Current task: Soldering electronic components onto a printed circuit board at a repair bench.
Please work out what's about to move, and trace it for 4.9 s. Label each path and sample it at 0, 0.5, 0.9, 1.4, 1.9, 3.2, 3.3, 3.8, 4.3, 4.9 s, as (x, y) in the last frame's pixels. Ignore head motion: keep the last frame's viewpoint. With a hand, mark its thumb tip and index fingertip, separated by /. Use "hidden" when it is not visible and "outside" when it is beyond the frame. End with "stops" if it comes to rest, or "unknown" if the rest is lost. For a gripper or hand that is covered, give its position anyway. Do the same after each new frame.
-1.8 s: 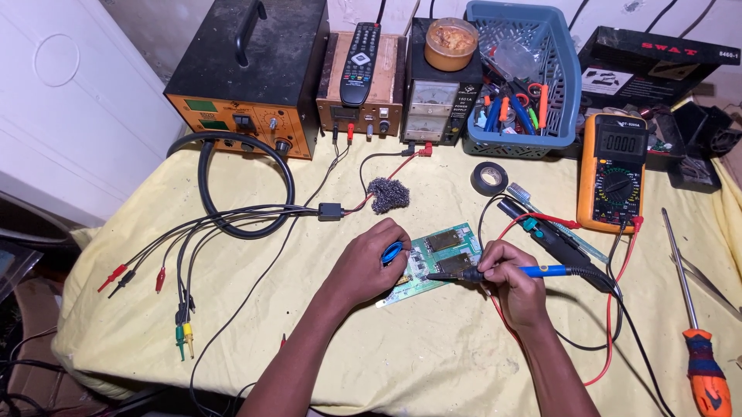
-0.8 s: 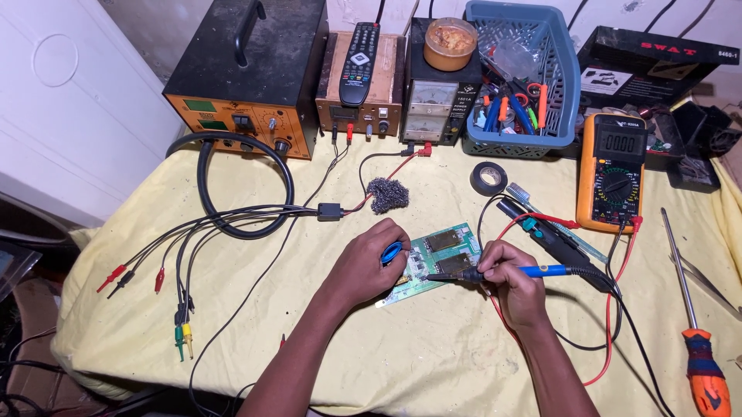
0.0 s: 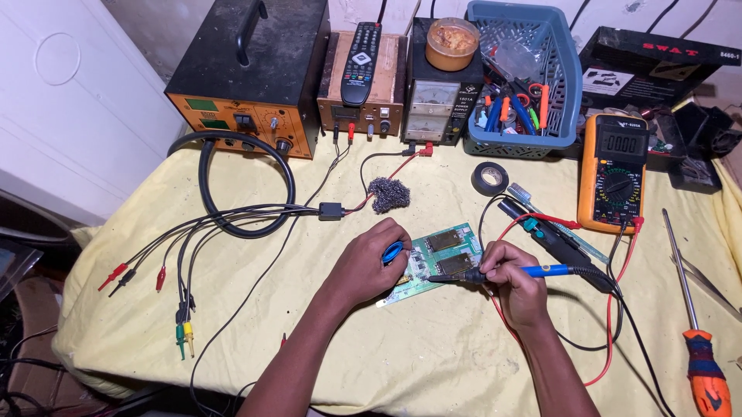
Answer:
blue soldering iron: (512, 273) (511, 273) (514, 272) (536, 264) (543, 262) (548, 259) (552, 259) (561, 260) (568, 261) (585, 267)
blue solder wire spool: (392, 253) (391, 250) (390, 245) (384, 230) (382, 230) (374, 235) (374, 237) (369, 230) stops
left hand: (405, 256)/(407, 251) (404, 254)/(407, 251) (401, 245)/(404, 243) (390, 228)/(400, 214) (387, 228)/(398, 222) (387, 235)/(391, 228) (389, 237)/(392, 230) (467, 279)/(449, 231) (465, 273)/(448, 233) (467, 282)/(457, 230)
right hand: (490, 277)/(485, 272) (489, 276)/(484, 272) (493, 272)/(488, 269) (527, 257)/(521, 246) (534, 249)/(525, 240) (544, 244)/(532, 233) (547, 243)/(534, 233) (557, 244)/(545, 236) (566, 246)/(552, 236) (586, 248)/(574, 237)

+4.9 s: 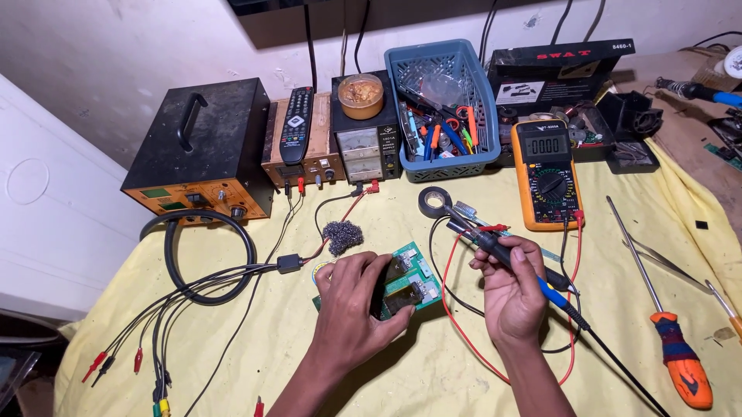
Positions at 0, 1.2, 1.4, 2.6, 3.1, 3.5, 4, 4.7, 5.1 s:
blue soldering iron: (521, 271) (495, 257) (503, 258) (499, 266) (509, 265) (512, 264) (509, 257) stops
green circuit board: (380, 290) (358, 308) (359, 310) (363, 312) (364, 312) (364, 311) (368, 309) (377, 338) (391, 336)
left hand: (409, 307)/(390, 260) (390, 327)/(384, 286) (390, 325)/(385, 286) (367, 294)/(374, 288) (373, 299)/(371, 286) (378, 299)/(372, 280) (378, 285)/(366, 274) (356, 309)/(340, 305) (358, 312)/(340, 301)
right hand: (516, 252)/(505, 244) (474, 256)/(482, 235) (491, 251)/(481, 243) (489, 266)/(482, 258) (501, 260)/(493, 252) (503, 258)/(495, 250) (502, 248)/(494, 236) (504, 248)/(490, 238) (502, 249)/(487, 239)

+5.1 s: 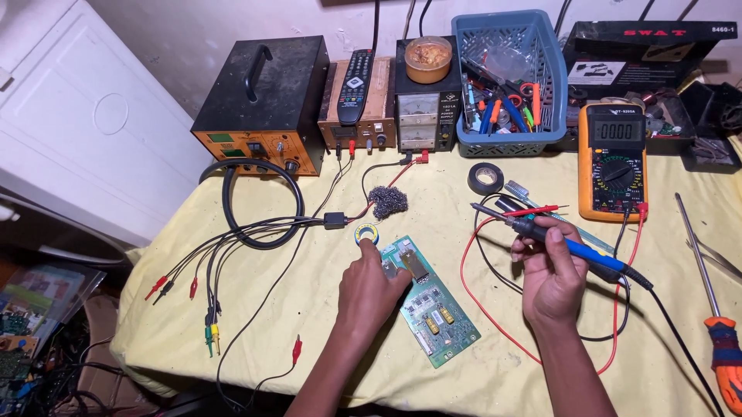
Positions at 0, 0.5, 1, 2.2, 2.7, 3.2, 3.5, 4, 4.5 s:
blue soldering iron: (559, 241) (557, 242) (555, 243) (509, 253) (507, 254) (509, 252) (511, 253) (510, 253) (503, 254)
green circuit board: (425, 301) (427, 304) (425, 289) (437, 265) stops
steel wool ball: (388, 202) (388, 202) (388, 202) (388, 202) (388, 202) (389, 200) (388, 187) (264, 99) (262, 101)
left hand: (398, 272)/(381, 261) (408, 275)/(423, 263) (403, 272)/(403, 259) (410, 255)/(413, 241) (397, 249)/(403, 238) (390, 217)/(392, 184) (384, 193)/(391, 175) (266, 109)/(266, 80) (403, 245)/(404, 231)
right hand: (555, 229)/(539, 219) (555, 229)/(538, 220) (552, 232)/(536, 221) (495, 250)/(489, 239) (487, 250)/(480, 244) (500, 246)/(490, 244) (502, 246)/(491, 242) (501, 247)/(490, 243) (488, 247)/(480, 246)

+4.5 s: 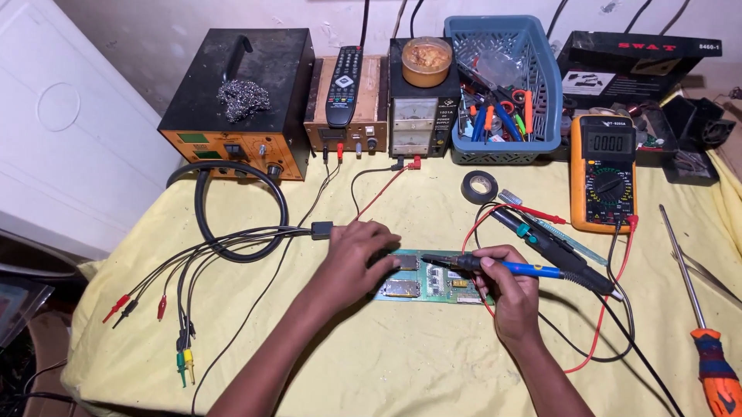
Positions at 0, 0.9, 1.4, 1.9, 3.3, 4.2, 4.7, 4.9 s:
left hand: (399, 260)/(399, 243) (409, 266)/(411, 258) (410, 268)/(410, 258) (365, 248)/(368, 232) (397, 268)/(400, 248) (412, 269)/(419, 260) stops
right hand: (487, 260)/(477, 259) (485, 262)/(475, 265) (482, 263)/(472, 264) (483, 262)/(475, 263) (482, 263)/(474, 265) (490, 266)/(479, 264) (495, 277)/(482, 272) (492, 267)/(481, 267)

